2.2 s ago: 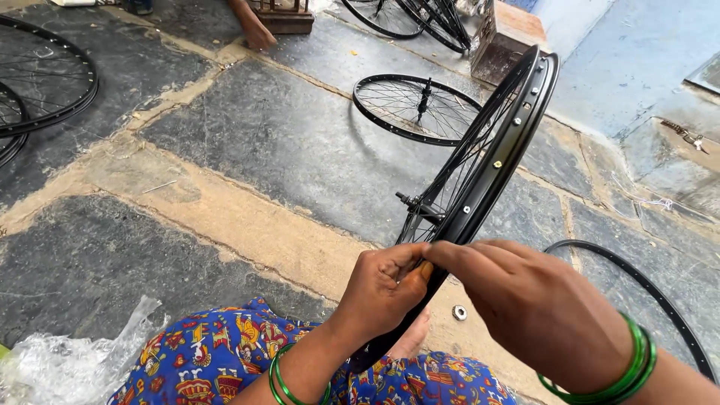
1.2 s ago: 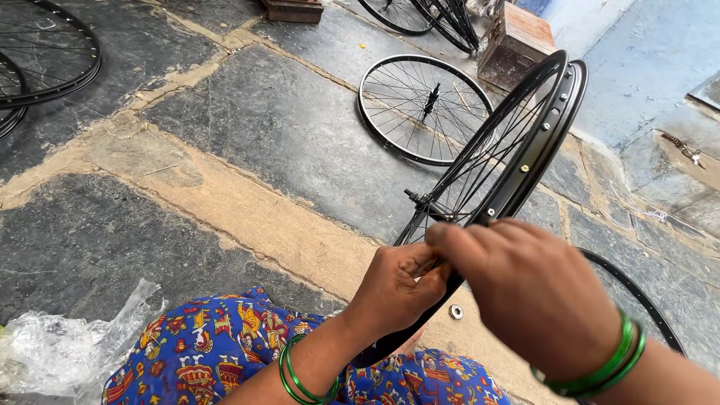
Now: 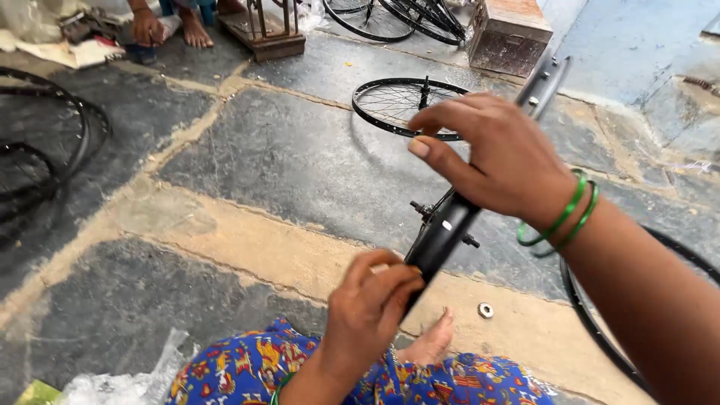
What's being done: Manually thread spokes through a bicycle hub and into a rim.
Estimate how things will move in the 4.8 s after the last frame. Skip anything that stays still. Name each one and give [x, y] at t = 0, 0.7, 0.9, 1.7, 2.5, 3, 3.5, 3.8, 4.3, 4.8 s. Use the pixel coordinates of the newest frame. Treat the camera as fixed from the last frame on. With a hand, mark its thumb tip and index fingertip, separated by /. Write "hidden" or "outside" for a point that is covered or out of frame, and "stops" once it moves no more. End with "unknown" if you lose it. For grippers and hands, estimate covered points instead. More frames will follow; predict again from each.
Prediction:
black spoked bicycle wheel: [456, 214] [476, 207] [478, 195] [488, 197] [493, 196] [488, 199] [487, 199] [492, 202] [494, 199] [493, 207]
left hand: [413, 286]/[413, 269] [403, 264]/[410, 249] [408, 263]/[411, 240] [414, 264]/[410, 248] [408, 262]/[403, 249] [405, 266]/[402, 251] [403, 265]/[402, 254] [399, 265]/[408, 250] [388, 261]/[382, 252] [395, 292]/[358, 250]
right hand: [412, 146]/[421, 124] [457, 127]/[451, 116] [517, 212]/[506, 207] [424, 252]/[431, 241] [419, 255]/[432, 246] [421, 255]/[425, 243] [413, 259]/[429, 249] [422, 259]/[421, 238] [416, 254]/[429, 238] [415, 246]/[426, 237]

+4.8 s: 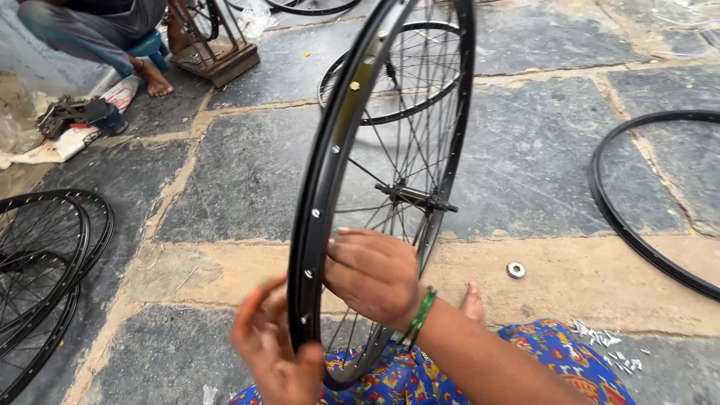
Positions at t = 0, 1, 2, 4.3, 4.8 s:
black spoked bicycle wheel: [399, 194] [417, 209] [414, 208] [362, 207] [351, 219]
left hand: [319, 322]/[265, 291] [341, 273]/[333, 235] [349, 287]/[337, 246] [331, 289]/[350, 251] [338, 298]/[356, 262]
right hand: [321, 270]/[322, 259] [386, 300]/[379, 246] [386, 241]/[378, 239] unknown

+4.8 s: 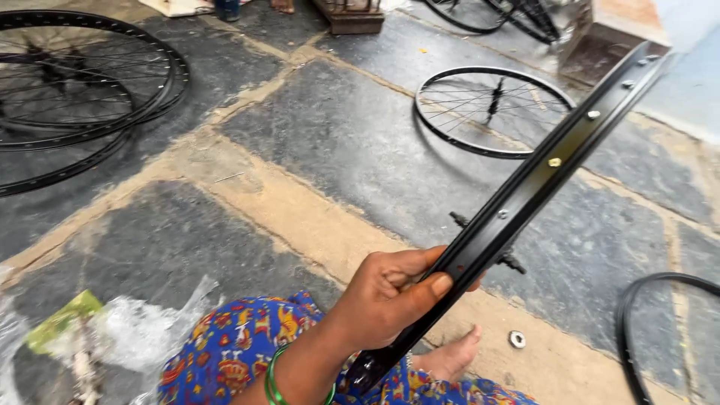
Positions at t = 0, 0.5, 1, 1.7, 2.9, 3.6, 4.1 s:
black spoked bicycle wheel: [497, 223] [489, 231] [470, 242] [464, 240] [521, 248] [571, 247] [570, 249]
left hand: [447, 281]/[471, 261] [447, 292]/[470, 270] [439, 296]/[463, 274] [441, 306]/[446, 308] [454, 303]/[457, 279] [466, 285]/[476, 273] [459, 284]/[474, 273]

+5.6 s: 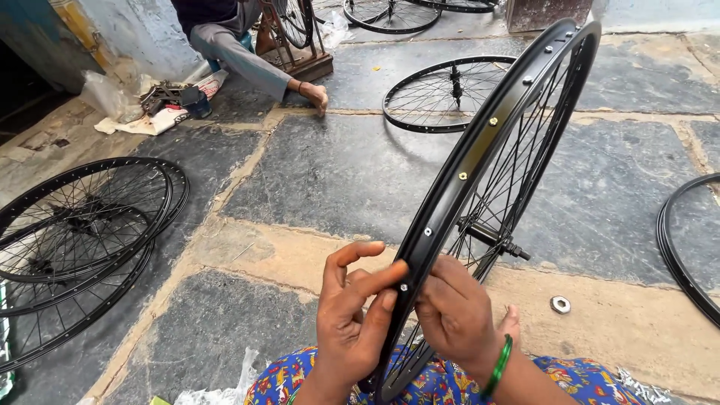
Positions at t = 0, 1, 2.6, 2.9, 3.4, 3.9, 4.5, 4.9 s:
black spoked bicycle wheel: [481, 225] [441, 235] [458, 231] [465, 256] [436, 277] [406, 298] [436, 286] [403, 292]
left hand: [392, 297]/[397, 267] [363, 363]/[376, 328] [390, 374]/[401, 349] [404, 363]/[419, 339] [412, 377]/[439, 347] [399, 390]/[427, 351] [416, 391]/[419, 366] [397, 377]/[417, 362]
right hand: [417, 288]/[409, 270] [418, 266]/[419, 264] outside [666, 387]/[675, 386] [438, 400]/[404, 383] [397, 383]/[368, 351] outside/[364, 388] outside/[352, 382]

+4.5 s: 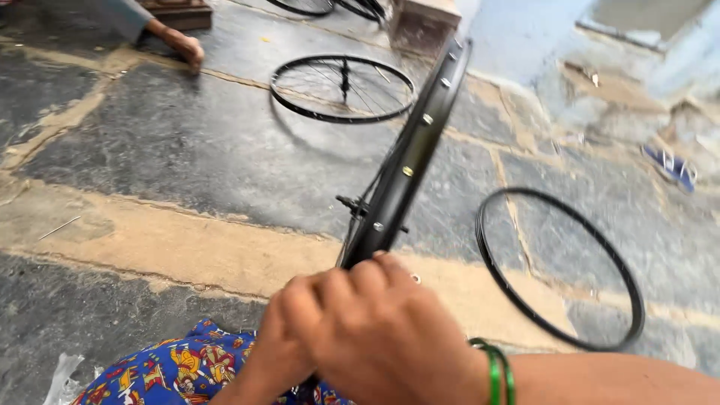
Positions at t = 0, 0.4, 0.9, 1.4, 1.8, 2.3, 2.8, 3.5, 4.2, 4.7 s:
black spoked bicycle wheel: [380, 210] [359, 210] [362, 212] [364, 211] [364, 214] [376, 210] [390, 201] [371, 224] [383, 212] [386, 208]
left hand: [346, 312]/[347, 294] [335, 297]/[350, 286] [343, 296]/[363, 272] [348, 297]/[349, 310] [353, 303]/[355, 292] [330, 298]/[337, 257] [336, 279]/[339, 263] [349, 286]/[362, 270] [338, 290]/[336, 274] [340, 291]/[334, 272]
right hand: [328, 313]/[326, 291] [345, 305]/[327, 275] [368, 277]/[336, 262] [344, 301]/[333, 282] [336, 295]/[339, 278] [325, 303]/[305, 267] [404, 260]/[399, 235] [369, 273]/[360, 251] [342, 276]/[356, 272] [335, 276]/[340, 265]

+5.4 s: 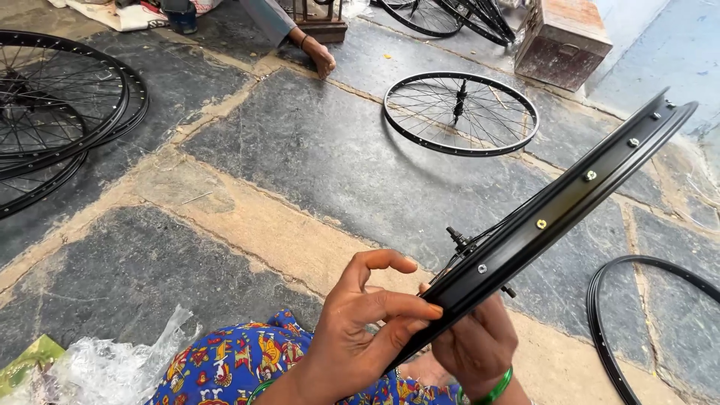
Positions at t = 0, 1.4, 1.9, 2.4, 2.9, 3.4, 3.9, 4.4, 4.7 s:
black spoked bicycle wheel: [501, 253] [496, 241] [513, 249] [463, 229] [371, 217] [341, 194] [348, 145] [389, 150] [382, 147]
bare black bicycle rim: [669, 343] [669, 343] [669, 343] [669, 343] [669, 343] [669, 343] [669, 343] outside [715, 341]
left hand: [426, 325]/[436, 310] [412, 303]/[424, 293] [392, 352]/[355, 277] [348, 313]/[328, 274] [288, 251]/[264, 229] [248, 219]/[242, 214] [288, 177]/[294, 182] [492, 316]/[479, 331] [490, 324]/[478, 333]
right hand: [435, 303]/[434, 287] [443, 302]/[439, 287] [418, 288]/[429, 294] [453, 336]/[479, 311] [469, 351]/[470, 339] [451, 357]/[446, 347] [466, 371]/[461, 360] [629, 402]/outside [624, 390]/[628, 393]

